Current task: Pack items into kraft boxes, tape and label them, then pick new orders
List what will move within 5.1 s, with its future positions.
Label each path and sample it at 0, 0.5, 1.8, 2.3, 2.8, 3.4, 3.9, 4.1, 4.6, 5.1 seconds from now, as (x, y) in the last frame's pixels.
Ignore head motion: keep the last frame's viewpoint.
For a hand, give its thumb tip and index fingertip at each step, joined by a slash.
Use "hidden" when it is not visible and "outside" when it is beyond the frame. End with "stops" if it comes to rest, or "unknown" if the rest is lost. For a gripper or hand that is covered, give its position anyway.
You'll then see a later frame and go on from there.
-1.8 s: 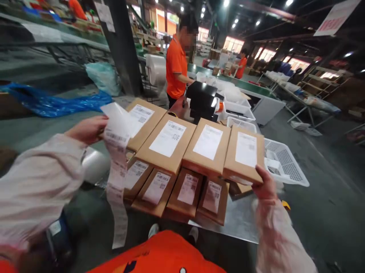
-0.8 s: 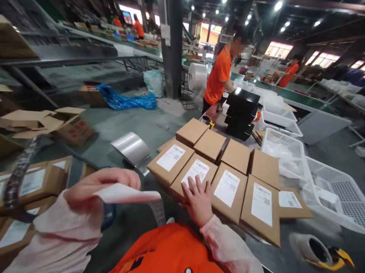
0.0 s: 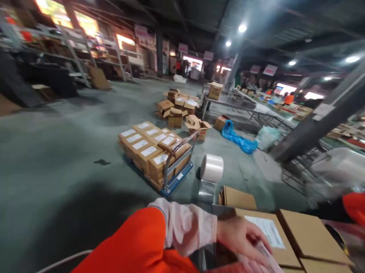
long strip of shipping labels: (263, 259) outside (276, 238) outside outside outside outside outside outside hidden
left hand: outside/(274, 255) outside (293, 242)/(293, 245) outside outside outside outside outside unknown
right hand: (244, 248)/(242, 226) outside (281, 235)/(277, 221) outside outside outside outside outside unknown

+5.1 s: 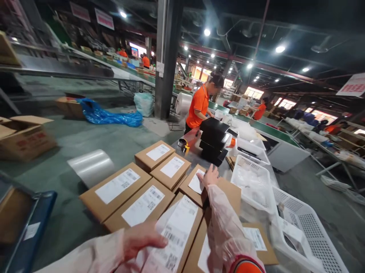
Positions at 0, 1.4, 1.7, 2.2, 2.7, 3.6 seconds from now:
long strip of shipping labels: (168, 246) outside (210, 268) (217, 263) (229, 272) outside
white shipping label: hidden (222, 247) (220, 241) (226, 213) (222, 198) (223, 207)
left hand: (170, 246)/(178, 237) (230, 230)/(221, 232) (226, 222)/(220, 225) (234, 250)/(232, 236) outside outside
right hand: (197, 175)/(207, 166) (225, 228)/(222, 227) (224, 226)/(220, 222) (233, 195)/(233, 196) (220, 186)/(223, 176) outside

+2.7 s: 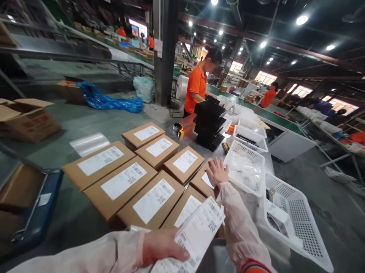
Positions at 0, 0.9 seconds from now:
long strip of shipping labels: (194, 239) outside
white shipping label: (209, 179) (199, 183)
left hand: (192, 261)/(197, 253) outside
right hand: (208, 167)/(213, 159) outside

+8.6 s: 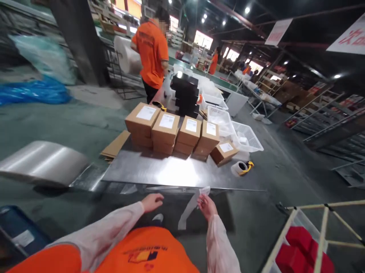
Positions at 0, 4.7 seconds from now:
long strip of shipping labels: (192, 205) (217, 199)
left hand: (162, 203)/(164, 201) (219, 194)/(215, 196)
right hand: (203, 194)/(203, 195) (220, 191)/(217, 186)

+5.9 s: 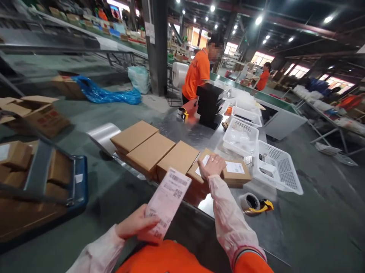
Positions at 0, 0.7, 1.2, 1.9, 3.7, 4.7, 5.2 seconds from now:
long strip of shipping labels: (164, 206) (157, 204) (151, 194) (127, 175) (104, 167) (106, 167) (91, 183)
white shipping label: (172, 190) (164, 194) (174, 162) (179, 150) stops
white shipping label: hidden hidden hidden (144, 156) (149, 145) stops
white shipping label: hidden hidden hidden (119, 186) (128, 152) (141, 131) (132, 133)
left hand: (161, 219)/(166, 218) (166, 187)/(165, 189) (161, 179)/(164, 182) (120, 181)/(125, 187) (104, 160)/(109, 167) (97, 154)/(107, 166) (101, 154)/(105, 164)
right hand: (199, 160)/(211, 155) (169, 184)/(171, 182) (184, 149)/(185, 150) (123, 201)/(130, 176) (110, 158)/(119, 154) (145, 123)/(152, 121) (108, 150)/(111, 143)

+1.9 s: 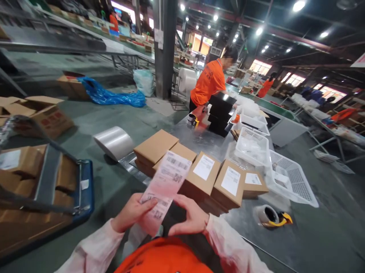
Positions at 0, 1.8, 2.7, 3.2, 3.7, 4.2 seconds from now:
long strip of shipping labels: (161, 193) (139, 186) (132, 181) (121, 201) outside outside
white shipping label: (172, 171) (174, 159) (174, 159) (174, 159) (174, 159) hidden
white shipping label: (156, 207) (161, 169) (160, 142) (154, 144) (154, 144) hidden
left hand: (158, 201)/(159, 206) (140, 179)/(142, 184) (123, 168)/(132, 181) (129, 169)/(131, 179) unknown
right hand: (168, 226)/(165, 195) (148, 177)/(149, 169) (165, 134)/(170, 131) (135, 164)/(135, 156) unknown

